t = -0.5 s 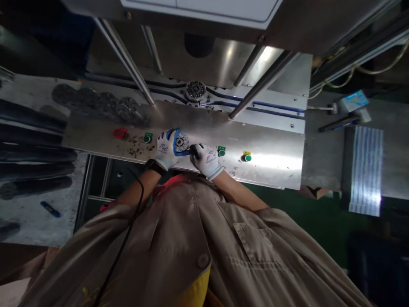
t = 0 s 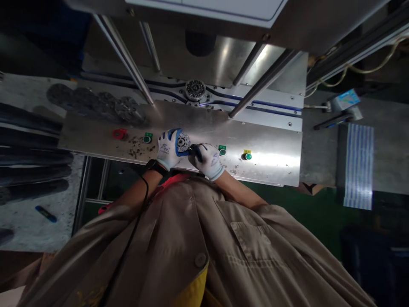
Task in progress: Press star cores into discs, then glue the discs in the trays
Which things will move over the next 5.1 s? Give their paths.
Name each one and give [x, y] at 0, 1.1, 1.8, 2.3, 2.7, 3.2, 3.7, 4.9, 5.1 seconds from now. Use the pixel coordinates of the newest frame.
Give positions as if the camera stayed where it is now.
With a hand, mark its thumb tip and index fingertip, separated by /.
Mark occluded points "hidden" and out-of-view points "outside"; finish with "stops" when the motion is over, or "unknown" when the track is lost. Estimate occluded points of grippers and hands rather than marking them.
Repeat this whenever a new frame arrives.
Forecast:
round metal rotor core: [183, 142] [184, 141] [180, 151] [165, 241] outside outside outside hidden hidden
round metal rotor core: [128, 110] [128, 110] [128, 110] [128, 110] hidden hidden hidden [171, 128] [195, 88]
left hand: [188, 151]/[180, 130] [187, 151]/[183, 132] [190, 149]/[186, 137] [156, 223]/[160, 200] outside outside outside [164, 132]/[157, 114] [147, 135]/[137, 121]
right hand: [193, 154]/[192, 150] [264, 88]/[260, 90] [267, 102]/[267, 92] [179, 238]/[153, 217] outside outside/[204, 302] [208, 266]/[189, 264] [162, 136]/[167, 107] [182, 98]/[196, 76]

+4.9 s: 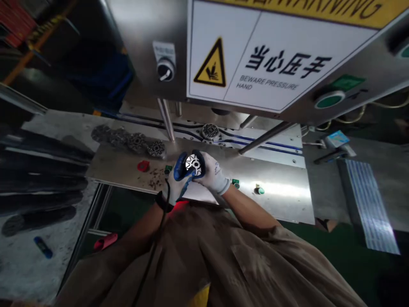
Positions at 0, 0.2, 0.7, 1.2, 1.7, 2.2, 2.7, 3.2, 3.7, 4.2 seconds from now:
round metal rotor core: [193, 165] [212, 131] [209, 126] [211, 131] [211, 131] [211, 131] [211, 131] [212, 128] [121, 283] outside
left hand: [191, 169]/[183, 153] [171, 169]/[163, 157] [169, 177]/[167, 166] [169, 184]/[171, 173] [156, 179]/[149, 165] [115, 179]/[106, 166] unknown
right hand: [187, 172]/[193, 148] [202, 139]/[213, 123] [202, 138]/[212, 118] [223, 193]/[231, 183] [200, 186]/[204, 175] [199, 182]/[202, 175] [200, 172]/[216, 158] [197, 135]/[215, 121] [133, 302]/[108, 268] outside

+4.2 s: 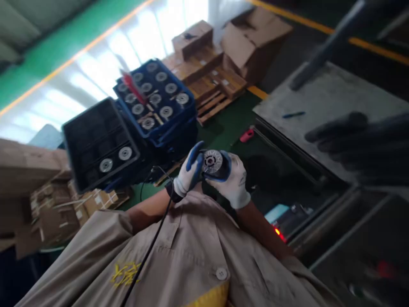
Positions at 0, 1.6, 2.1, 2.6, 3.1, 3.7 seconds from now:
left hand: [208, 160]/[208, 145] [356, 139]/[360, 159] outside outside outside [376, 294]/[396, 306]
right hand: [204, 174]/[216, 153] outside outside outside outside outside

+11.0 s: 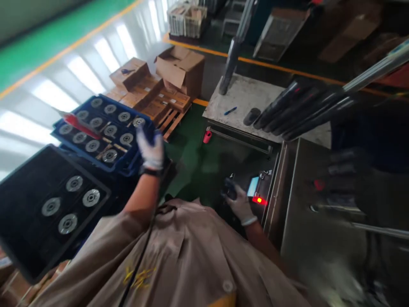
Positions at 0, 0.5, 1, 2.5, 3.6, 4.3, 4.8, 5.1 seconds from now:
round metal rotor core: [349, 197] [349, 197] [346, 211] [385, 280] [390, 278] [390, 278] [390, 278] outside
left hand: [156, 136]/[140, 125] [290, 175]/[301, 166] unknown
right hand: [221, 194]/[224, 181] [239, 145]/[237, 133] [350, 196]/[389, 209] [383, 273]/[404, 286] [315, 256]/[322, 275] [323, 230]/[321, 240] [337, 238]/[353, 261] [399, 270]/outside

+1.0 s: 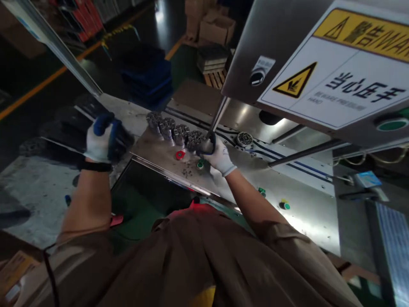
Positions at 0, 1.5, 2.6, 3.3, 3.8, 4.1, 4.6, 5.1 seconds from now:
round metal rotor core: [206, 146] [244, 138] [243, 137] [243, 137] [243, 137] [248, 133] [217, 158] [139, 277]
right hand: [198, 153]/[206, 134] [242, 141]/[246, 134] [242, 187]/[252, 183] [223, 173]/[228, 170] [228, 168]/[240, 161] [240, 137]/[256, 131] [207, 168]/[220, 145] [155, 284]/[129, 249]

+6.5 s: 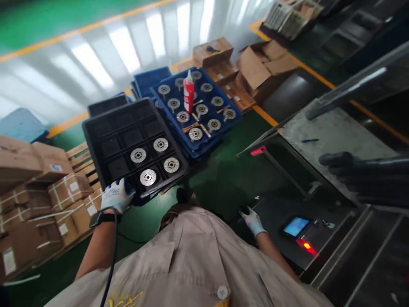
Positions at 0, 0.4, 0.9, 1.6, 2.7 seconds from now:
round metal rotor core: [125, 189] [168, 236] hidden hidden hidden
left hand: [135, 186]/[126, 177] [274, 181]/[265, 174] [395, 189]/[402, 208] outside outside
right hand: [236, 209]/[238, 206] [258, 219]/[260, 210] outside outside outside

